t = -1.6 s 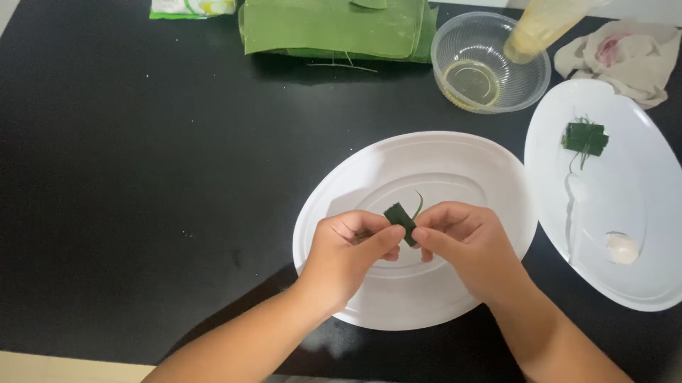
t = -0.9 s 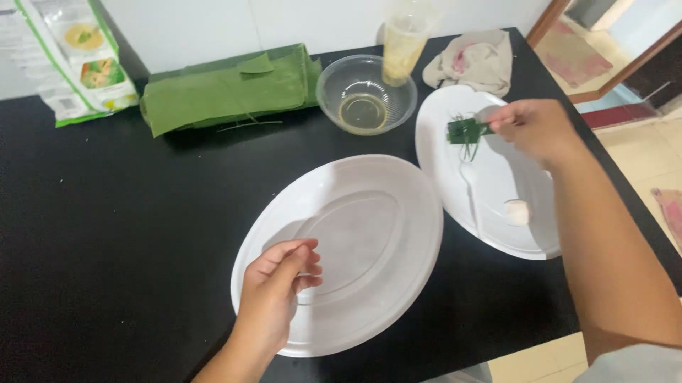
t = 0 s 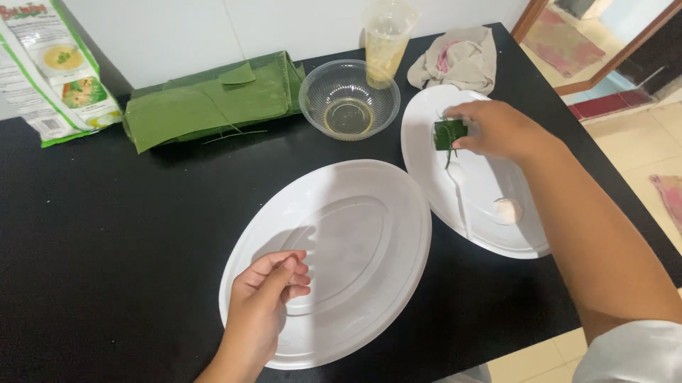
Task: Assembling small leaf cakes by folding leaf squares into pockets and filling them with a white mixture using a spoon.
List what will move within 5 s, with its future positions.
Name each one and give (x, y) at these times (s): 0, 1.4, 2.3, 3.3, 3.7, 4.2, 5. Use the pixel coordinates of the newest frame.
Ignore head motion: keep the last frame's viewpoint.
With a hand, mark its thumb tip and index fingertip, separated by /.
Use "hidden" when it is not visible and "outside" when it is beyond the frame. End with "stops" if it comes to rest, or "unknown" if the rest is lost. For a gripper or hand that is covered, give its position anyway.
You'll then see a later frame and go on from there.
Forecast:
bunch of tied dark green leaf packets: (448, 135) (448, 135) (445, 138) (436, 127) (312, 254) (301, 267) (310, 258)
white plastic spoon: (460, 191) (510, 182) (505, 193) stops
left hand: (290, 261)/(304, 256) (298, 269)/(312, 263) (291, 262)/(304, 257) (284, 257)/(297, 250) (263, 247)/(266, 229) (279, 271)/(281, 260) (303, 289)/(294, 251)
right hand: (457, 146)/(445, 116) (503, 191)/(523, 198) (454, 156)/(448, 130) (427, 146)/(423, 135) (298, 272)/(301, 249) (329, 244)/(338, 217) (318, 264)/(320, 243)

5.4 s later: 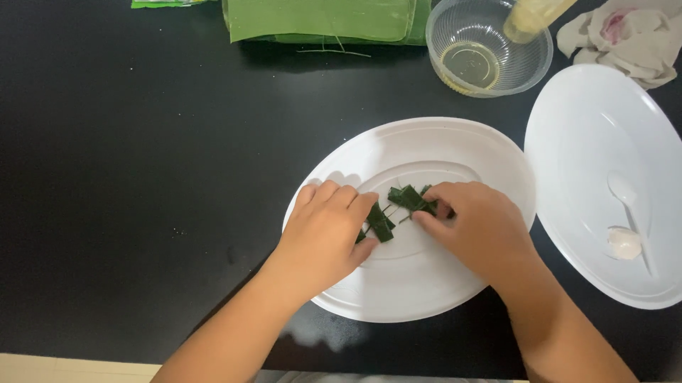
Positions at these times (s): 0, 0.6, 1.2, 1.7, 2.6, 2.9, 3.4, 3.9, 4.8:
bunch of tied dark green leaf packets: (396, 210) (396, 209) (398, 212) (399, 214) (392, 215) (399, 216) (393, 213) (393, 212) (385, 217)
left hand: (368, 245)/(371, 201) (372, 242)/(375, 197) (387, 250)/(376, 203) (381, 251)/(361, 195) (354, 257)/(358, 205) (380, 257)/(380, 201) (373, 254)/(368, 195) stops
right hand: (421, 215)/(424, 201) (399, 235)/(388, 227) (420, 235)/(420, 223) (433, 214)/(437, 203) (443, 211)/(453, 204) (425, 225)/(432, 208) (407, 228)/(424, 213) (400, 224)/(407, 194) (386, 232)/(394, 199)

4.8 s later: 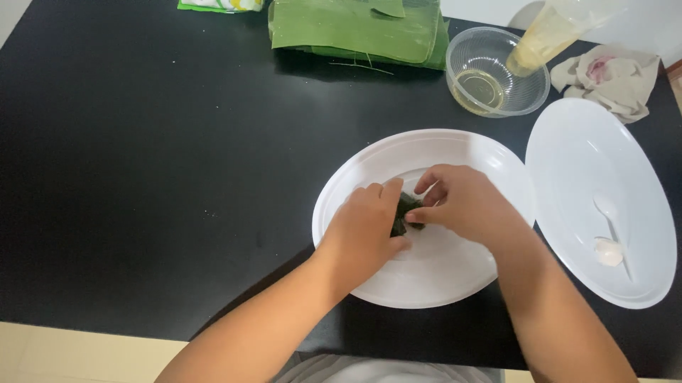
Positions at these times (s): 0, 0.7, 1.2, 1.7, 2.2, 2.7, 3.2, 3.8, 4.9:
bunch of tied dark green leaf packets: (406, 213) (402, 214) (398, 215) (401, 219) (401, 219) (401, 219) (401, 219) (401, 219) (399, 248)
left hand: (400, 242)/(394, 185) (406, 240)/(393, 177) (403, 238)/(393, 185) (383, 173)/(374, 159) (375, 166)/(368, 151) (389, 154)/(392, 144) (462, 222)/(453, 220) (338, 208)/(335, 199) (391, 252)/(398, 239)
right hand: (412, 222)/(418, 195) (416, 217)/(421, 197) (415, 217)/(412, 216) (481, 173)/(489, 181) (492, 165)/(501, 181) (472, 187)/(480, 200) (657, 223)/(636, 237) outside/(681, 337) (627, 339)/(599, 339)

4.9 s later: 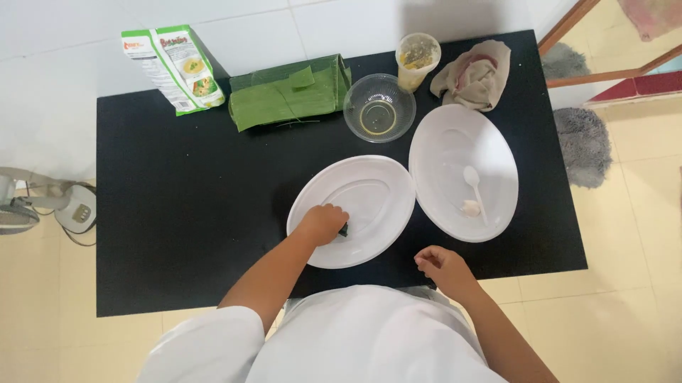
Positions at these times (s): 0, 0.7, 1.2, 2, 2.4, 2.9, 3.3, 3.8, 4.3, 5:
bunch of tied dark green leaf packets: (341, 227) (417, 172) (467, 156) (461, 153) (449, 151) stops
small green leaf square: (302, 78) (302, 78) (302, 78) (302, 78) (302, 78) (302, 78) (302, 78) (302, 78) (295, 78) (338, 190)
white oval plate: (352, 212) (352, 212) (352, 212) (352, 212) (352, 212) (345, 212) (341, 214) (332, 215) stops
left hand: (334, 231)/(337, 223) (426, 178)/(422, 174) (460, 163)/(472, 141) (453, 159)/(451, 146) (358, 229)/(358, 220) (280, 255)/(264, 250) (281, 244)/(270, 237) (262, 263)/(260, 257) (245, 279)/(246, 273) (319, 188)/(334, 176)
right hand: (418, 260)/(414, 261) (462, 269)/(455, 270) (510, 314)/(497, 310) (514, 311)/(503, 309) (472, 253)/(466, 253) (370, 217)/(373, 215) (377, 229)/(376, 227) (331, 156)/(329, 160) (288, 103)/(288, 88) (357, 232)/(346, 218)

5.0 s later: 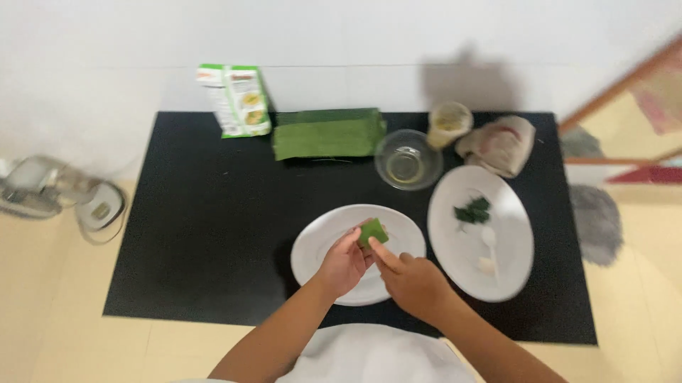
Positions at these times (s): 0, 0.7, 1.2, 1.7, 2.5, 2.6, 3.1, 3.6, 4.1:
white plastic spoon: (491, 249) (491, 245) (486, 203) (420, 172) (406, 193) (388, 225) (380, 250) (391, 239) (432, 234)
small green leaf square: (372, 233) (372, 267) (359, 261) (342, 259) (348, 249) (350, 246) (356, 247) (362, 244) (370, 249)
left hand: (360, 229)/(374, 219) (365, 263)/(377, 250) (347, 257)/(359, 244) (325, 256)/(338, 243) (331, 243)/(343, 235) (334, 242)/(345, 233) (343, 242)/(353, 233) (348, 237)/(358, 229) (360, 240)/(368, 234)
right hand: (388, 275)/(380, 261) (494, 255)/(507, 262) (502, 216)/(495, 219) (435, 188)/(428, 183) (417, 196)/(421, 196) (404, 232)/(402, 228) (390, 253)/(396, 262) (404, 244)/(405, 249) (447, 241)/(447, 238)

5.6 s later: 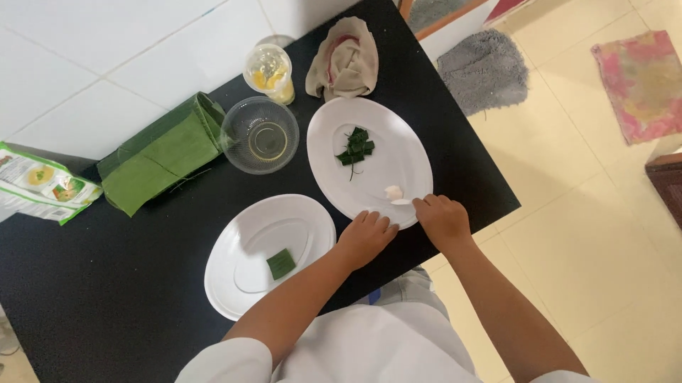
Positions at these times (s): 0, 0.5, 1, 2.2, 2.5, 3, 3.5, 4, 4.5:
white plastic spoon: (407, 202) (401, 197) (393, 196) (367, 202) (357, 216) (330, 250) stops
small piece of white dough: hidden hidden (390, 199) (275, 253) (249, 277) hidden hidden hidden hidden
left hand: (384, 234)/(392, 228) (376, 237)/(390, 224) (377, 240)/(393, 225) (245, 246)/(264, 221) (193, 278)/(236, 240) (177, 290)/(241, 237) (209, 306)/(256, 258) (160, 302)/(174, 291) outside/(171, 327)
right hand: (425, 206)/(422, 210) (423, 201)/(422, 208) (404, 203)/(410, 212) (377, 204)/(387, 206) (324, 215)/(341, 197) outside (215, 359)/(149, 320) outside/(187, 322) (217, 369)/(176, 303)

